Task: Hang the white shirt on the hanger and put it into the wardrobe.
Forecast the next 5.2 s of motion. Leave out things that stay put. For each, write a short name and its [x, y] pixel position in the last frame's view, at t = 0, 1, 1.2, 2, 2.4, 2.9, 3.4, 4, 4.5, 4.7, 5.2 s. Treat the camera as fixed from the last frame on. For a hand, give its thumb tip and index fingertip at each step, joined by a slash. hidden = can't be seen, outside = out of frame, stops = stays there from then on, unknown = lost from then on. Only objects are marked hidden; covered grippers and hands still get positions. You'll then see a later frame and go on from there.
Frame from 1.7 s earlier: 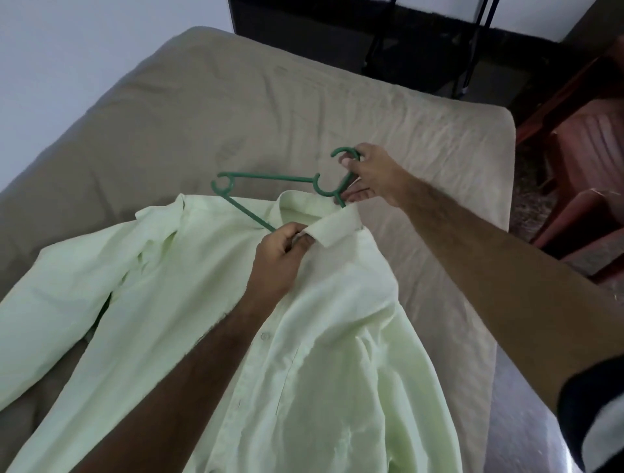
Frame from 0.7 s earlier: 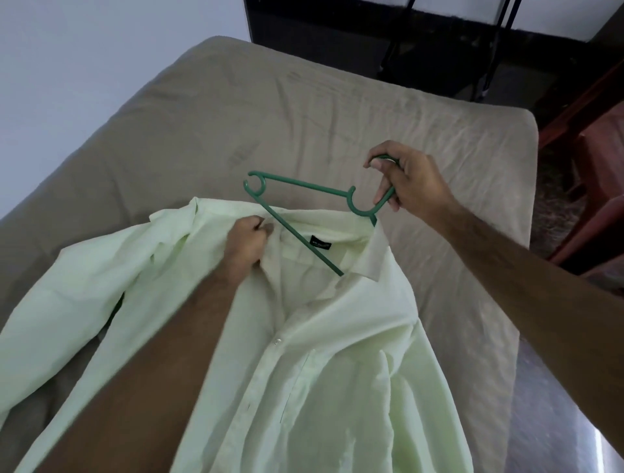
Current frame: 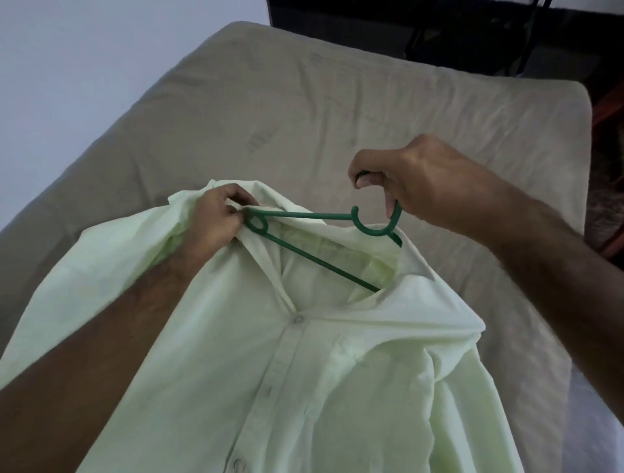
pale white button-up shirt: [273, 375] [283, 343] [283, 347] [278, 352] stops
green plastic hanger: [369, 239] [351, 205] stops
left hand: [236, 216]/[255, 207] [284, 243]/[295, 223] [295, 267]/[315, 256] [319, 276]/[314, 270] [316, 271]/[316, 269] [317, 268]/[315, 271] [315, 274]/[308, 257] [312, 233]/[318, 228] [330, 239]/[325, 237] [326, 235]/[325, 236] [317, 242]/[325, 234]
right hand: [377, 181]/[362, 186] [373, 212]/[362, 205] [322, 273]/[324, 272] [335, 284]/[335, 285] [321, 273]/[322, 277] [323, 279]/[322, 279] [317, 277]/[324, 282] [342, 227]/[342, 229] [346, 256]/[353, 258] [333, 252]/[343, 259] [334, 257]/[336, 263]

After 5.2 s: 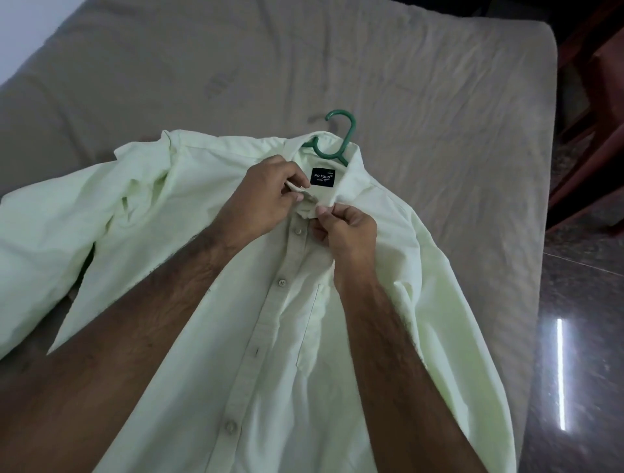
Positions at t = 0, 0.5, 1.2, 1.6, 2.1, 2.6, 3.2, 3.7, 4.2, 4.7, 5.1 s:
pale white button-up shirt: [268, 317] [269, 317] [269, 319] [269, 318] [269, 317] [270, 319] [268, 311] outside hidden hidden hidden
green plastic hanger: [330, 158] [330, 158] [330, 158] [330, 158] [330, 158] [330, 158] [324, 160] outside hidden hidden hidden
left hand: [298, 196]/[305, 187] [294, 182]/[295, 185] [298, 192]/[298, 195] [296, 191]/[294, 193] [298, 207]/[306, 200] [308, 205]/[312, 205] [300, 202]/[302, 200] unknown
right hand: [316, 212]/[318, 219] [313, 222]/[320, 226] [301, 203]/[304, 214] [301, 204]/[298, 209] [305, 201]/[306, 211] [321, 214]/[319, 214] [371, 207]/[381, 201] outside unknown

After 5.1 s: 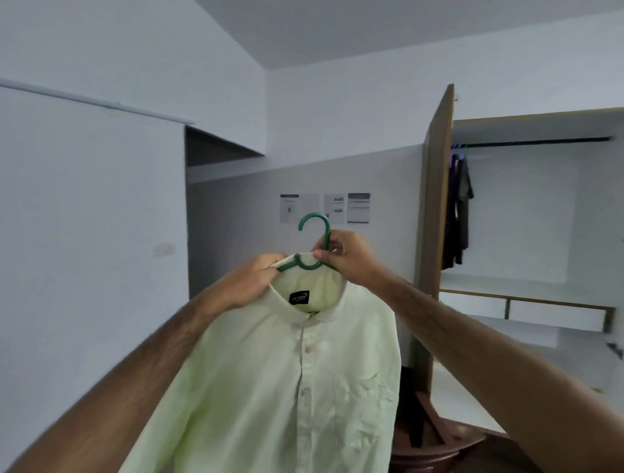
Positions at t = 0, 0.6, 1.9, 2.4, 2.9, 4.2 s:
pale white button-up shirt: [297, 380] [500, 308] [533, 239] [495, 212] [476, 204] [462, 195]
green plastic hanger: [309, 267] [473, 227] [530, 194] [501, 176] [483, 167] [469, 156]
left hand: [281, 270]/[292, 273] [486, 223]/[484, 225] [514, 199]/[515, 197] [490, 178]/[490, 177] [478, 168]/[477, 167] [468, 160]/[467, 158]
right hand: [314, 256]/[315, 254] [487, 214]/[489, 212] [546, 198]/[542, 195] [503, 188]/[508, 178] [485, 185]/[488, 173] [467, 174]/[467, 165]

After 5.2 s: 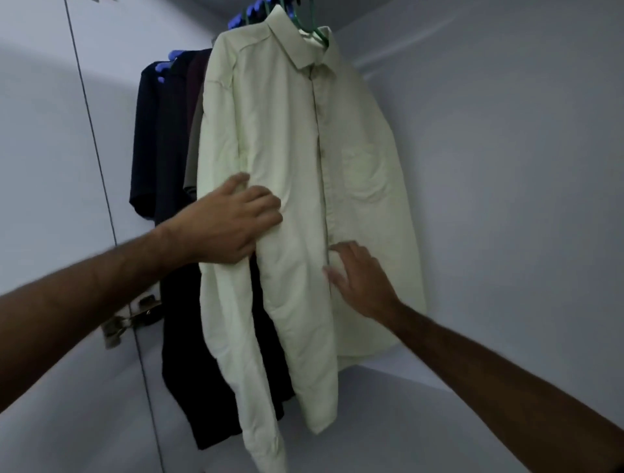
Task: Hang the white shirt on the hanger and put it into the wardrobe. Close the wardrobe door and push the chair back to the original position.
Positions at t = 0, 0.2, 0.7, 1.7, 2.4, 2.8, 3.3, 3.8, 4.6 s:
pale white button-up shirt: [312, 215] [289, 232] [289, 232] [289, 232] [289, 232] [289, 232] hidden hidden hidden
brown wooden wardrobe door: [51, 215] [51, 215] [51, 215] outside outside outside outside [242, 394] [254, 409]
left hand: [251, 238]/[272, 218] [219, 244]/[243, 219] [92, 402]/[119, 351] unknown
right hand: [327, 266]/[331, 246] [284, 343]/[284, 298] [223, 443]/[229, 375] unknown

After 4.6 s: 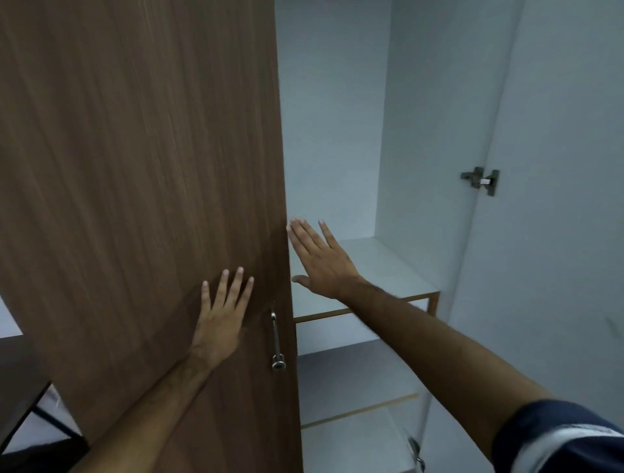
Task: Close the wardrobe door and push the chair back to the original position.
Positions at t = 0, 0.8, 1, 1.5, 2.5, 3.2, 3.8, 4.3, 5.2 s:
brown wooden wardrobe door with keyhole: [551, 258] [551, 258] outside outside [405, 234] [393, 227] [393, 228] [392, 229] [293, 472]
left hand: [236, 334]/[243, 281] outside outside outside [354, 345]/[282, 320] [310, 304]/[255, 266] [300, 290]/[254, 259] [295, 312]/[266, 264] unknown
right hand: [292, 277]/[294, 226] outside outside outside [379, 356]/[378, 367] [322, 307]/[322, 314] [313, 293]/[313, 299] [315, 296]/[321, 302] outside

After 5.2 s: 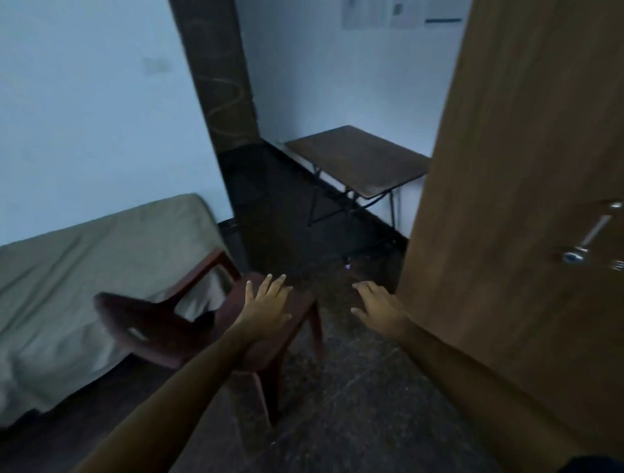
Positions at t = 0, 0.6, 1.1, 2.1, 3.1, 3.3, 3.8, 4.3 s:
red-brown plastic chair: [229, 322] [229, 322] [226, 323] [247, 302] [280, 246] [278, 238] [277, 217] [284, 209]
left hand: [290, 314]/[290, 285] [91, 341]/[104, 321] [92, 334]/[112, 327] [147, 296]/[159, 295] [218, 224]/[228, 225] [215, 213]/[225, 215] [214, 181]/[224, 184] [224, 171]/[234, 174]
right hand: [352, 306]/[355, 283] [135, 340]/[157, 321] [138, 359]/[143, 348] [192, 311]/[195, 314] [250, 236]/[250, 234] [244, 226]/[244, 225] [234, 196]/[235, 196] [241, 185]/[242, 185]

